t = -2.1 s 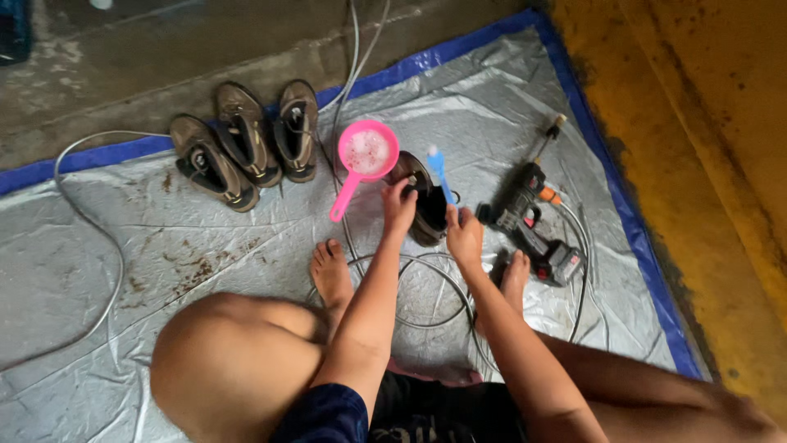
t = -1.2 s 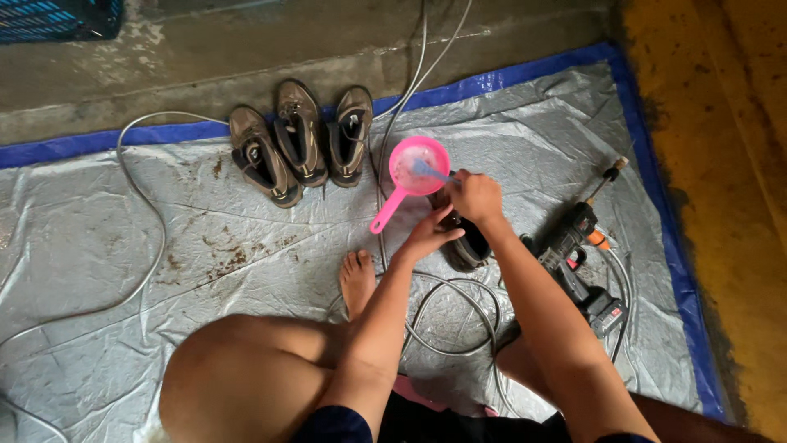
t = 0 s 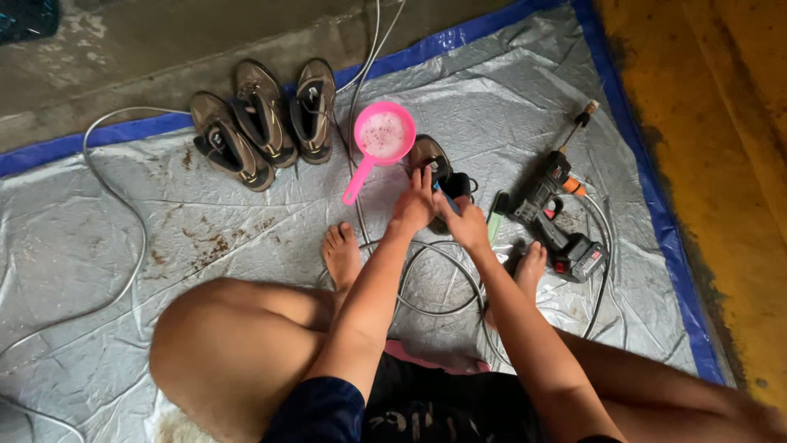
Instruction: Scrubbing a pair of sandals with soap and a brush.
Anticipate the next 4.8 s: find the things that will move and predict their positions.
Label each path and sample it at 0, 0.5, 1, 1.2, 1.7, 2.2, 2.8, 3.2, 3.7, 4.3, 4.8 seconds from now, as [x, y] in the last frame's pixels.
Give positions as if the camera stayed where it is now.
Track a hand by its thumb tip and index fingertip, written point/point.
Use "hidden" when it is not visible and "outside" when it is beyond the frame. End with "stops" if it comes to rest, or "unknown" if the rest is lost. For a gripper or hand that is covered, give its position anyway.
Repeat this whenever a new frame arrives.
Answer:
left hand: [446, 194]/[432, 162] [450, 196]/[433, 165] [454, 195]/[436, 163] [454, 189]/[450, 151] [475, 199]/[462, 162] [448, 180]/[444, 166] [487, 224]/[489, 215] [448, 172]/[452, 157] [455, 201]/[444, 169] [456, 202]/[445, 167] [454, 198]/[446, 163]
right hand: [435, 198]/[448, 210] [422, 219]/[447, 214] [427, 224]/[450, 212] [440, 230]/[443, 202] [439, 227]/[447, 214] [424, 227]/[444, 209] [441, 220]/[439, 216] [448, 226]/[456, 196] [454, 218]/[456, 224] [460, 218]/[466, 229] [426, 249]/[449, 212]

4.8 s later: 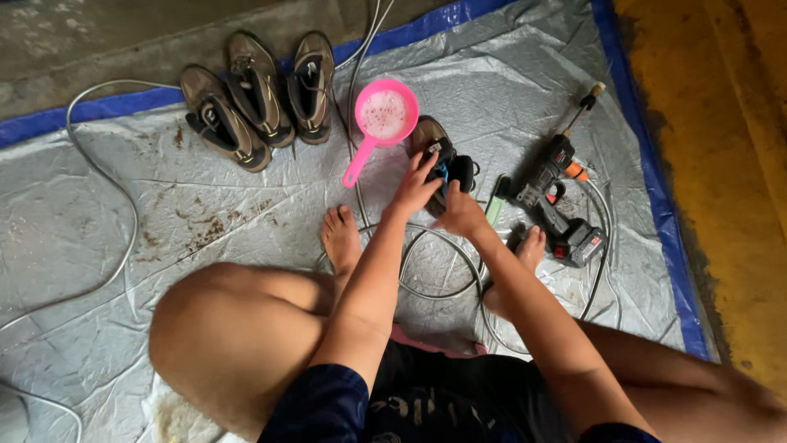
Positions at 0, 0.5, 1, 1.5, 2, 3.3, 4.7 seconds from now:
blue scrub brush: [444, 183] [455, 180] [456, 173] [450, 173] [454, 171] [455, 190] [444, 178]
left hand: [455, 181]/[447, 144] [457, 184]/[444, 148] [455, 186]/[446, 145] [454, 183]/[446, 146] [451, 183]/[448, 147] [451, 183]/[446, 151] [431, 170]/[427, 140]
right hand: [425, 233]/[449, 195] [460, 180]/[455, 194] [456, 174]/[449, 187] [448, 173]/[443, 188] [454, 171]/[445, 185] [458, 201]/[444, 220] [450, 189]/[447, 201]

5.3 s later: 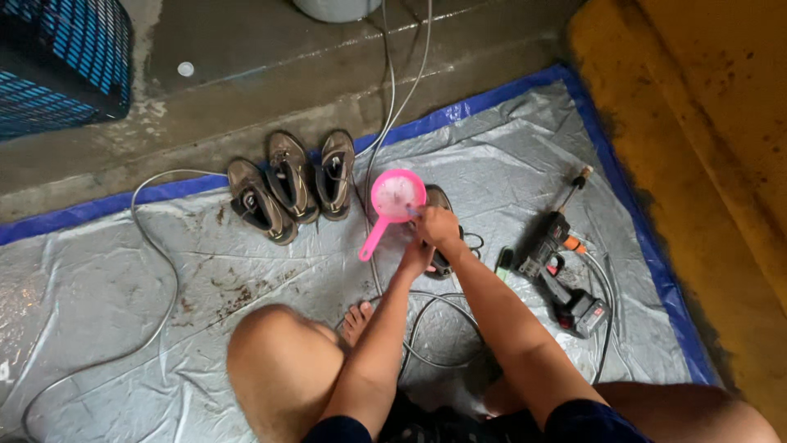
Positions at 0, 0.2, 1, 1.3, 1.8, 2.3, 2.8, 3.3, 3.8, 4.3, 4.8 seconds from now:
blue scrub brush: [413, 208] [414, 207] [486, 242] [489, 243] [495, 243] [506, 237] [508, 243] [500, 260] [503, 248] [470, 257] [461, 252]
brown hiking shoe: [440, 231] [436, 238] [458, 228] [458, 228] [458, 227] [458, 227] [458, 228] [458, 228] [455, 230] [453, 233] [448, 232]
left hand: [447, 239]/[438, 230] [461, 264]/[442, 214] [490, 278]/[474, 222] [490, 279]/[476, 223] [489, 279]/[473, 224] [488, 279]/[472, 223] [486, 280]/[471, 223] [484, 274]/[469, 220] [480, 277]/[466, 219] [476, 276]/[460, 216] [470, 276]/[449, 217]
right hand: [406, 218]/[420, 219] [416, 213]/[424, 212] [487, 258]/[491, 256] [482, 258]/[485, 255] [499, 254]/[512, 259] [512, 257]/[521, 254] [525, 260]/[524, 252] [512, 274]/[510, 268] [515, 272]/[518, 268] [478, 260]/[476, 264] [467, 258]/[463, 258]

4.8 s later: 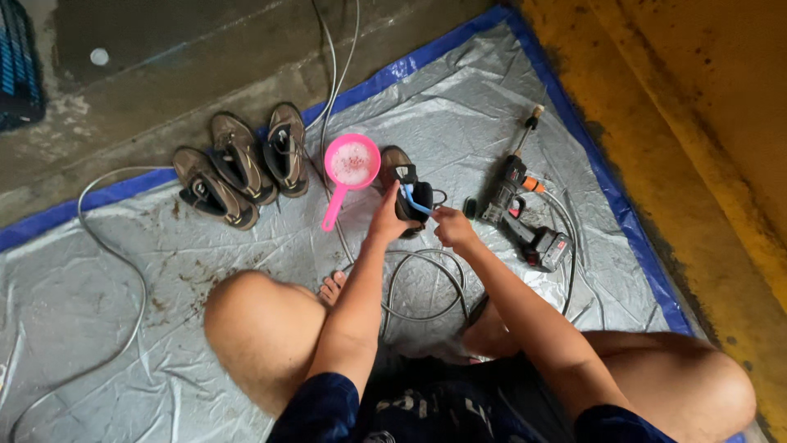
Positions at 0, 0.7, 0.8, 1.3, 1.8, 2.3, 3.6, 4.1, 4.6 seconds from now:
blue scrub brush: [422, 208] [418, 227] [417, 219] [425, 220] [432, 181] [373, 169] [416, 220] [419, 226] [436, 222]
left hand: [432, 230]/[404, 175] [423, 229]/[397, 179] [427, 231]/[396, 179] [428, 231]/[397, 178] [431, 230]/[403, 179] [428, 230]/[396, 180] [416, 222]/[395, 183] stops
right hand: [427, 213]/[425, 214] [437, 250]/[432, 238] [430, 236]/[427, 227] [441, 237]/[437, 231] [441, 206]/[443, 208] [380, 182]/[392, 180] [436, 235]/[430, 230] [439, 252]/[432, 241] [456, 238]/[455, 236]

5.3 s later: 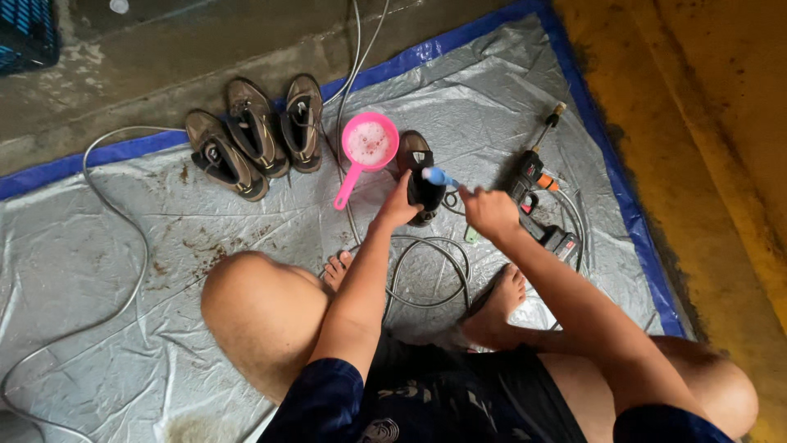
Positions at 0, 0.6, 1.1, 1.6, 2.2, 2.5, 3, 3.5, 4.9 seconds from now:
blue scrub brush: [450, 181] [453, 217] [440, 169] [443, 163] [434, 180] [440, 184] [448, 182] [439, 178] [388, 146]
brown hiking shoe: [419, 177] [418, 177] [417, 177] [417, 176] [417, 179] [417, 178] [418, 179] [418, 178] [432, 189]
left hand: [433, 211]/[415, 167] [425, 192]/[415, 169] [424, 153]/[410, 138] [426, 163]/[430, 153] [411, 186]/[413, 188] [419, 187]/[417, 199] [419, 189]/[418, 172] [418, 185]/[416, 175] [401, 169]/[396, 163]
right hand: [471, 209]/[459, 197] [463, 242]/[460, 229] [447, 187]/[446, 179] [452, 171]/[450, 165] [442, 188]/[437, 187] [456, 185]/[452, 187] [465, 188]/[464, 190] [452, 185]/[451, 184] [394, 162]/[400, 164]

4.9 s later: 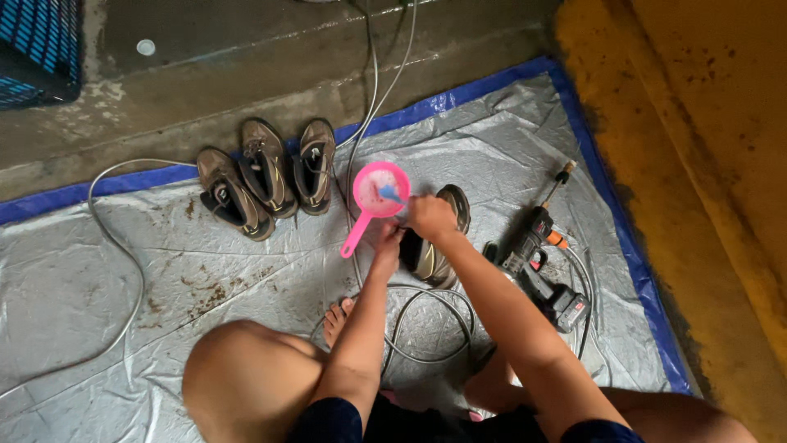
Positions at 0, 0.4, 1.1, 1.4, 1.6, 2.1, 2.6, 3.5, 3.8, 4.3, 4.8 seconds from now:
blue scrub brush: [400, 199] [393, 198] [425, 265] [443, 265] [447, 253] [469, 225] [481, 244] stops
green scrub brush: [489, 253] [489, 253] [489, 253] [489, 253] [489, 253] [489, 253] [497, 260] [509, 253] [501, 255] [484, 253] [416, 214]
brown hiking shoe: [440, 241] [425, 246] [434, 240] [435, 245] [434, 246] [433, 245] [432, 242] [432, 244] [430, 244] [429, 247] [428, 252]
left hand: [411, 220]/[406, 213] [398, 239]/[394, 227] [414, 246]/[412, 248] [414, 244]/[409, 240] [415, 243]/[411, 241] [416, 243]/[410, 246] [417, 240]/[408, 239] [414, 242]/[404, 241] [413, 242]/[404, 241] [409, 241]/[400, 241] [414, 238]/[409, 237]
right hand: [405, 215]/[411, 216] [404, 207]/[406, 210] [443, 276]/[439, 269] [454, 279]/[451, 272] [458, 273]/[458, 265] [479, 247]/[459, 255] [487, 269]/[494, 275] [460, 250]/[461, 249] [452, 248]/[457, 249] [451, 259]/[462, 260] [406, 223]/[413, 206]

